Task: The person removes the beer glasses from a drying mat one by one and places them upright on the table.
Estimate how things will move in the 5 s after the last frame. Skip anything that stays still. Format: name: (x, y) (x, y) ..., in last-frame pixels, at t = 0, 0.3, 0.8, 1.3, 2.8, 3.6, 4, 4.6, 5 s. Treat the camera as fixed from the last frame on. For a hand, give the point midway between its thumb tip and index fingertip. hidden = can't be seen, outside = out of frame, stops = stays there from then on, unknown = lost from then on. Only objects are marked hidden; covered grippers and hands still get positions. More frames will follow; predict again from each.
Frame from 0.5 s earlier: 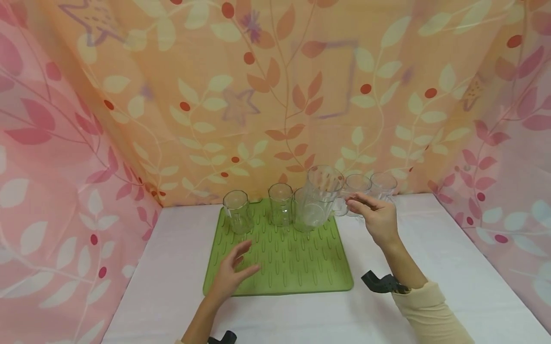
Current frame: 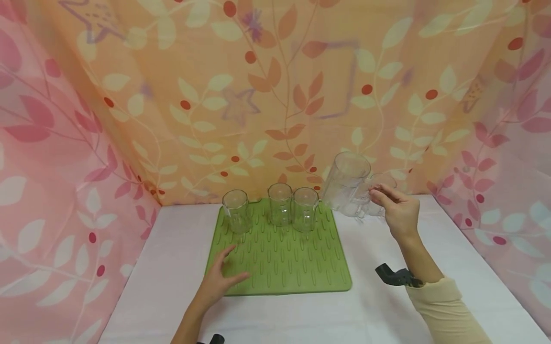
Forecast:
clear glass beer mug: (345, 182) (357, 176) (378, 169) (394, 167) (425, 177) (408, 197) (402, 197) stops
left hand: (239, 259) (231, 260) (220, 264) (217, 271) (213, 280) unknown
right hand: (374, 188) (385, 183) (406, 176) (421, 174) (449, 188) (427, 206) (418, 207) (415, 211) (418, 213)

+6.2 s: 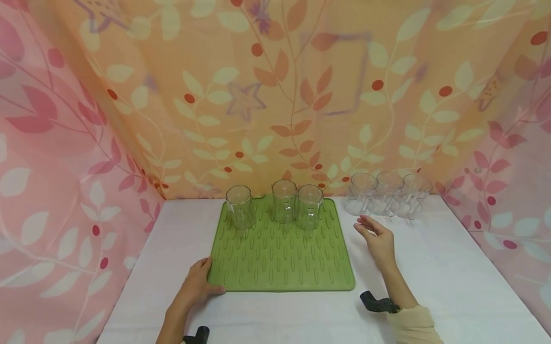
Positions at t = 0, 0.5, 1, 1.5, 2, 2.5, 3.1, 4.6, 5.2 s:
right hand: (358, 222) (325, 225) (309, 228) (306, 227) (316, 222) (322, 221) (328, 220) (332, 220) (332, 220)

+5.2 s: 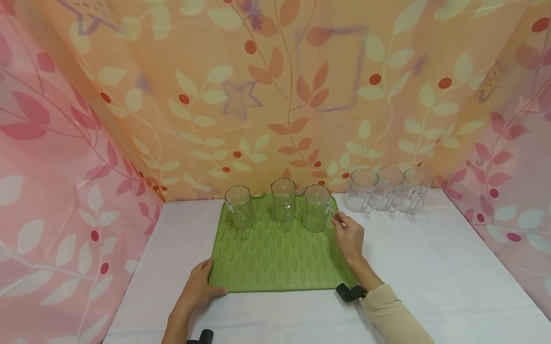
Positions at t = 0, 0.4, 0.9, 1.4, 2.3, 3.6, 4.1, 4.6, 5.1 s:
clear glass beer mug: (316, 208) (314, 210) (317, 211) (317, 209) (314, 210) (297, 221) (294, 222) (291, 224) (288, 227)
right hand: (333, 218) (334, 219) (338, 219) (339, 219) (335, 223) (319, 231) (317, 232) (315, 235) (311, 236)

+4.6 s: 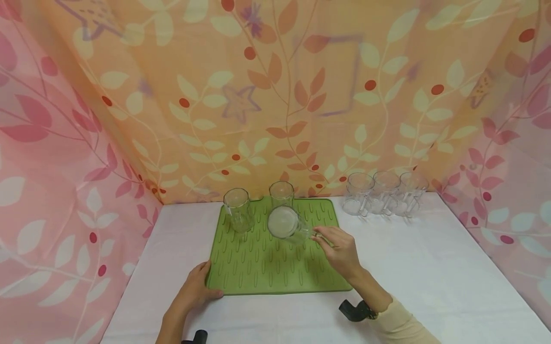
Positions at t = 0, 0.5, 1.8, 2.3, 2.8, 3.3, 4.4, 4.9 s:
clear glass beer mug: (288, 226) (286, 229) (282, 232) (281, 235) (278, 240) (274, 248) (273, 253) (272, 252)
left hand: (213, 279) (213, 279) (226, 252) (243, 239) (257, 234) (265, 241) (268, 247) (267, 249)
right hand: (312, 236) (308, 238) (304, 242) (302, 246) (298, 251) (296, 257) (293, 261) (292, 268)

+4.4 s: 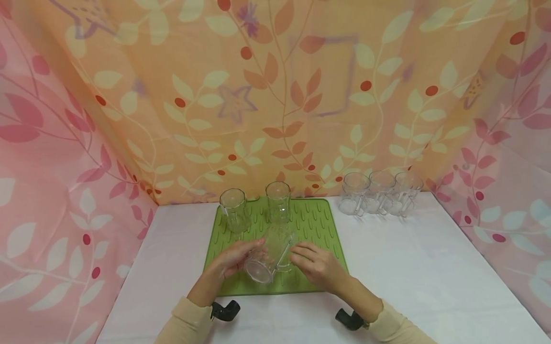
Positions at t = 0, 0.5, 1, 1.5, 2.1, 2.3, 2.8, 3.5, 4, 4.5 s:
right hand: (290, 262) (289, 268) (290, 261) (296, 250) (301, 244) stops

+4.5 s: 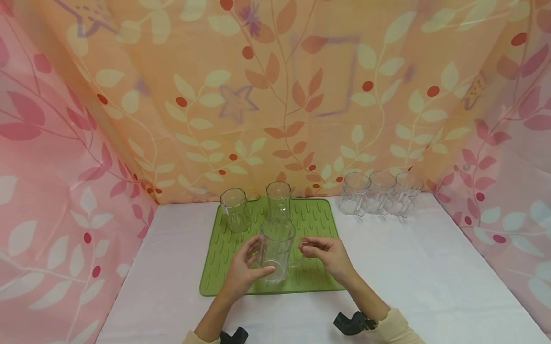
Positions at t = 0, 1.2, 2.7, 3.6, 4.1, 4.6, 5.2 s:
clear glass beer mug: (276, 250) (284, 248) (319, 225) (350, 222) (361, 222) (366, 223) (371, 224)
left hand: (267, 252) (269, 255) (237, 260) (220, 266) (212, 273) (211, 276) (211, 280)
right hand: (301, 246) (309, 244) (345, 230) (375, 231) (385, 233) (391, 234) (393, 236)

